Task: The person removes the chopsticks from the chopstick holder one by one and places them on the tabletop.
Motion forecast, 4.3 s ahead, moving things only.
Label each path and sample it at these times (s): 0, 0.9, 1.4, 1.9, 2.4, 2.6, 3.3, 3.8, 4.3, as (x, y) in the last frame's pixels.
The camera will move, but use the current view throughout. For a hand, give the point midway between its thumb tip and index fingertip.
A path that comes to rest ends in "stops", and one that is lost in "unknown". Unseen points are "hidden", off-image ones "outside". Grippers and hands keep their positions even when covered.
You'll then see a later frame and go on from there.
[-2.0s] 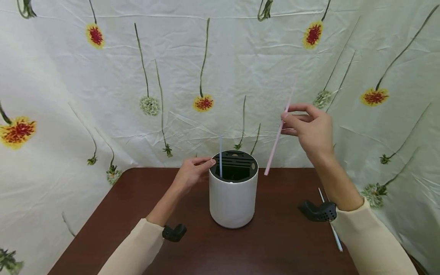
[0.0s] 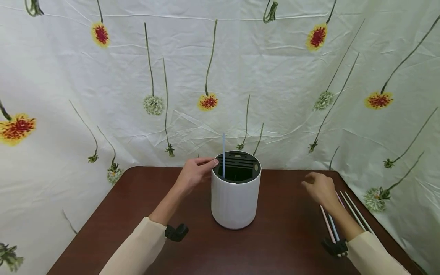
light blue chopstick: (223, 157) (223, 157) (225, 155) (223, 154) (233, 143) (246, 128) (295, 144) (308, 185) (317, 209)
right hand: (294, 180) (219, 154) (216, 159) (215, 159) (225, 138) (240, 121) (288, 134) (300, 171) (305, 193)

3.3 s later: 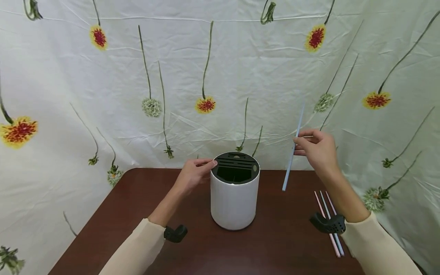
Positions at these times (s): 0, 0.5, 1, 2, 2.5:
light blue chopstick: (294, 147) (308, 189) (318, 213) (321, 222) hidden
right hand: (285, 138) (299, 174) (305, 196) (306, 206) unknown

